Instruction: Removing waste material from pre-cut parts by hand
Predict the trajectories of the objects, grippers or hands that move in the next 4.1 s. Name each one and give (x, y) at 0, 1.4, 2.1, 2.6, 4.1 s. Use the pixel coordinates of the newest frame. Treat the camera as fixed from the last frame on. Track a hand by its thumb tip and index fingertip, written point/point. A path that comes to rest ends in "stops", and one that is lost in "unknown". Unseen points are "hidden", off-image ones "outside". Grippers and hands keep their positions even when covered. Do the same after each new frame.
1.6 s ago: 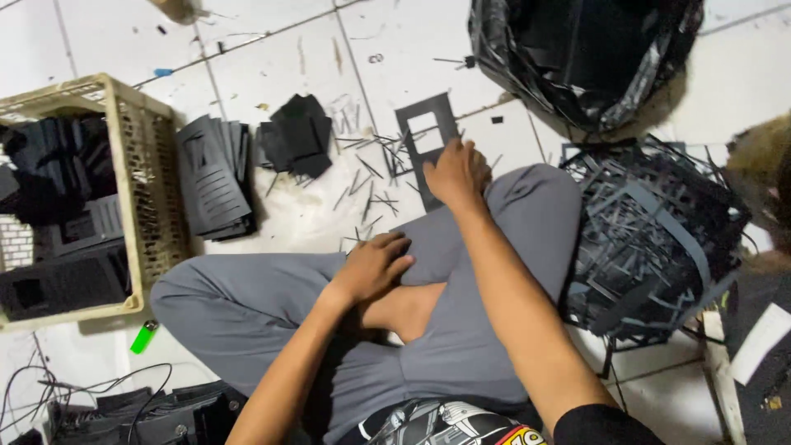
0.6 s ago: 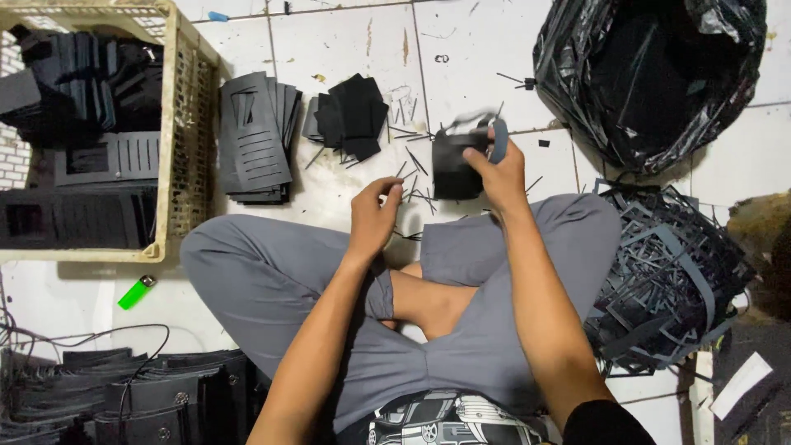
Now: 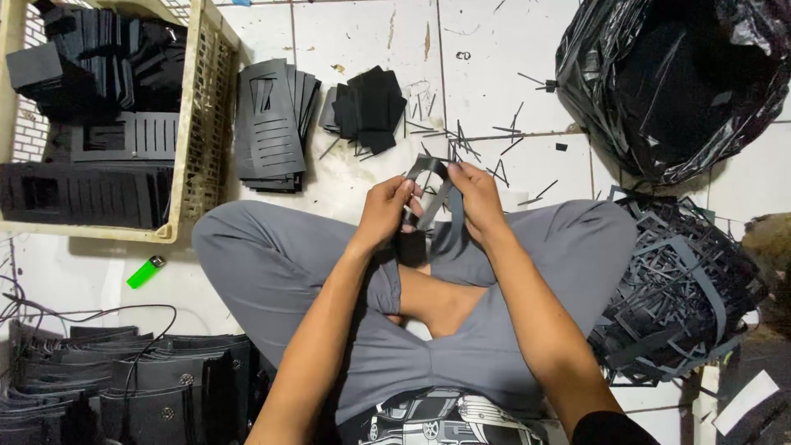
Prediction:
black slotted panel with window cutout: (423, 204) (415, 247) (417, 246) (385, 190) (375, 165)
left hand: (409, 183)/(419, 193) (422, 216)/(429, 226) (422, 216)/(420, 229) (335, 160)/(348, 150) (358, 160)/(363, 154)
right hand: (454, 163)/(447, 170) (435, 202)/(429, 213) (465, 165)/(463, 175) (406, 224)/(404, 214) (459, 188)/(453, 161)

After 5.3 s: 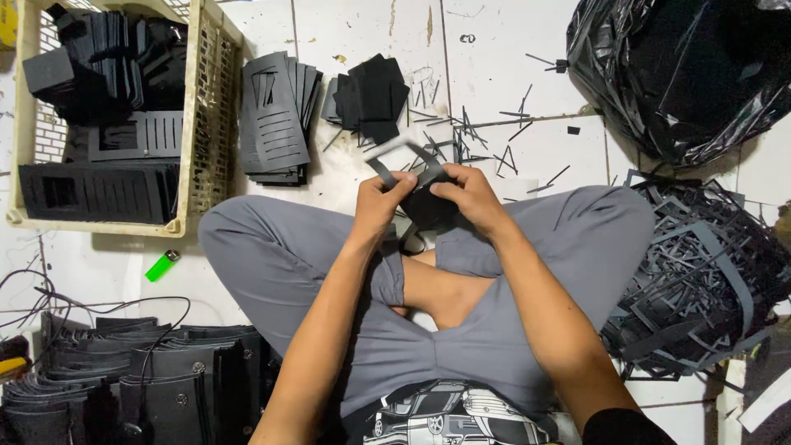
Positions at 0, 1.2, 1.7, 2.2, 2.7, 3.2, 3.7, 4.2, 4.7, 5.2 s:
black slotted panel with window cutout: (418, 188) (411, 183) (412, 181) (404, 183) (409, 183) (400, 181) (406, 181) (399, 180) (398, 176) (393, 180)
left hand: (416, 179)/(413, 177) (419, 182)/(414, 181) (412, 173)/(407, 175) (420, 181)/(413, 180) (421, 182)/(408, 183) (419, 184)/(411, 181) (418, 178)/(409, 180) (407, 183)/(407, 184) (411, 179)/(396, 173) (409, 186)/(405, 179)

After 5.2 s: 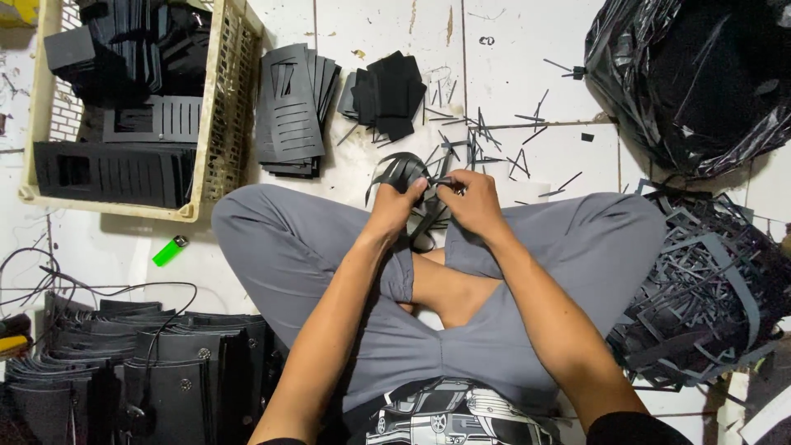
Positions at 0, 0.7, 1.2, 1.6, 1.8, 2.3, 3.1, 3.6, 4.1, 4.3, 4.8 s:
black slotted panel with window cutout: (408, 177) (412, 172) (405, 168) (405, 168) (401, 169) (401, 170) (416, 166) (419, 176) (419, 185) (420, 179) (430, 185)
left hand: (423, 184)/(419, 177) (427, 178)/(418, 171) (418, 173)/(412, 162) (426, 174)/(414, 164) (420, 175)/(409, 172) (421, 167)/(416, 170) (430, 160)/(422, 170) (403, 148)/(406, 163) (394, 155)/(427, 158) (398, 158)/(425, 157) (422, 173)/(430, 184)
right hand: (441, 191)/(443, 190) (447, 181)/(446, 185) (431, 181)/(436, 151) (431, 178)/(429, 175) (431, 178)/(429, 177) (418, 188)/(419, 190) (439, 174)/(440, 173) (429, 207)/(426, 202) (424, 185)/(423, 179) (427, 186)/(427, 183) (438, 173)/(440, 168)

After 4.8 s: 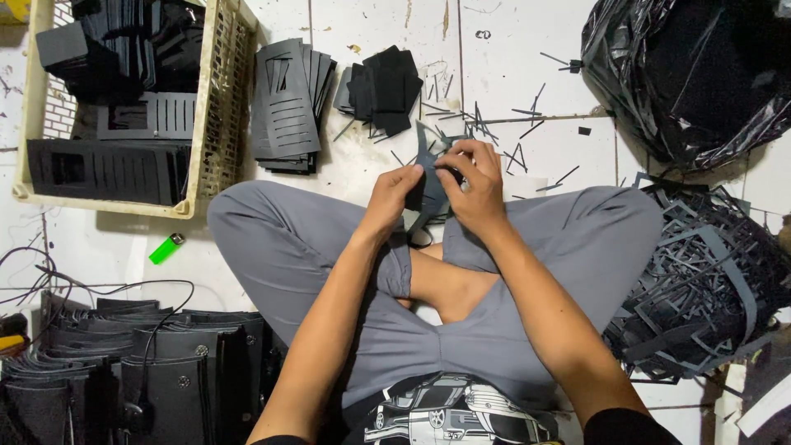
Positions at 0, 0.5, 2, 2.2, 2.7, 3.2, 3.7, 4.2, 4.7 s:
black slotted panel with window cutout: (428, 180) (429, 177) (425, 165) (422, 161) (425, 159) (427, 173) (423, 162) (422, 166) (424, 173)
left hand: (420, 169)/(428, 180) (424, 175)/(432, 178) (418, 175)/(422, 169) (410, 165)/(416, 157) (425, 180)/(419, 154) (421, 179)/(421, 169) (415, 173)/(416, 155) (418, 178)/(415, 154) (421, 181)/(415, 161)
right hand: (435, 168)/(437, 163) (433, 170)/(436, 170) (477, 147)/(477, 148) (458, 156)/(461, 149) (432, 172)/(429, 164) (477, 146)/(476, 146) (432, 175)/(430, 165) (443, 169)/(443, 160) (454, 159)/(454, 160)

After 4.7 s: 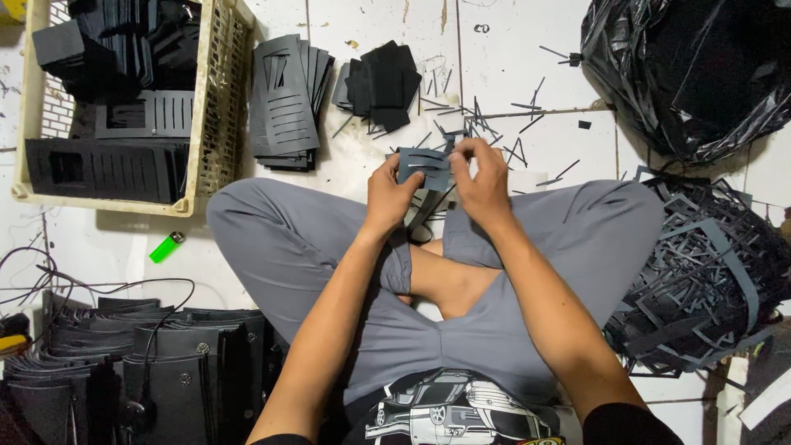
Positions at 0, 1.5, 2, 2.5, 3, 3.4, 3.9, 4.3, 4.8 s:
black slotted panel with window cutout: (424, 168) (424, 165) (438, 155) (456, 147) (418, 172) (396, 185) (294, 101) (281, 100) (281, 100)
bunch of thin dark scrap slivers: hidden hidden hidden hidden hidden hidden (451, 135) (459, 142) (479, 133)
left hand: (421, 177)/(415, 156) (418, 175)/(413, 158) (429, 186)/(436, 146) (432, 174)/(424, 145) (406, 159)/(424, 154) (369, 175)/(371, 154) (271, 99)/(256, 88) (350, 133)/(351, 119) (379, 172)/(380, 160)
right hand: (455, 154)/(454, 155) (478, 143)/(478, 140) (484, 134)/(454, 131) (465, 157)/(456, 150) (448, 160)/(445, 148) (413, 174)/(415, 158) (343, 113)/(340, 101) (441, 148)/(457, 110) (439, 185)/(435, 158)

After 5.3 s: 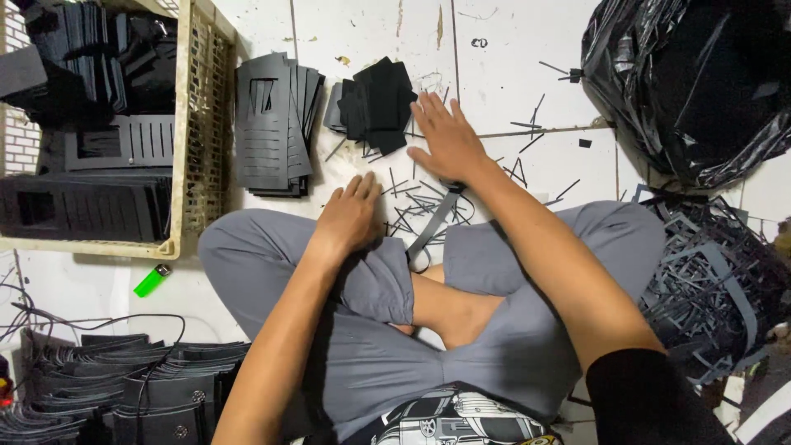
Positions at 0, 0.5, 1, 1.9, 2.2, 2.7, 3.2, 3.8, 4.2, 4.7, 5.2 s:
bunch of thin dark scrap slivers: (473, 161) (484, 161) (475, 158) (469, 146) (471, 136) (469, 129) (494, 159) (481, 150) (471, 148) (484, 130) (480, 133)
left hand: (376, 224)/(377, 187) (401, 216)/(408, 194) (386, 212)/(381, 179) (386, 212)/(382, 183) (385, 212)/(383, 183) (385, 208)/(382, 181) (390, 207)/(389, 184) stops
right hand: (407, 150)/(413, 105) (458, 198)/(442, 189) (472, 181)/(465, 139) (463, 161)/(467, 123) (460, 151)/(475, 111) (469, 128)/(475, 131) (462, 185)/(456, 190) (496, 169)/(499, 145) (458, 179)/(478, 136) (468, 148)/(491, 109) (474, 157)/(496, 130)

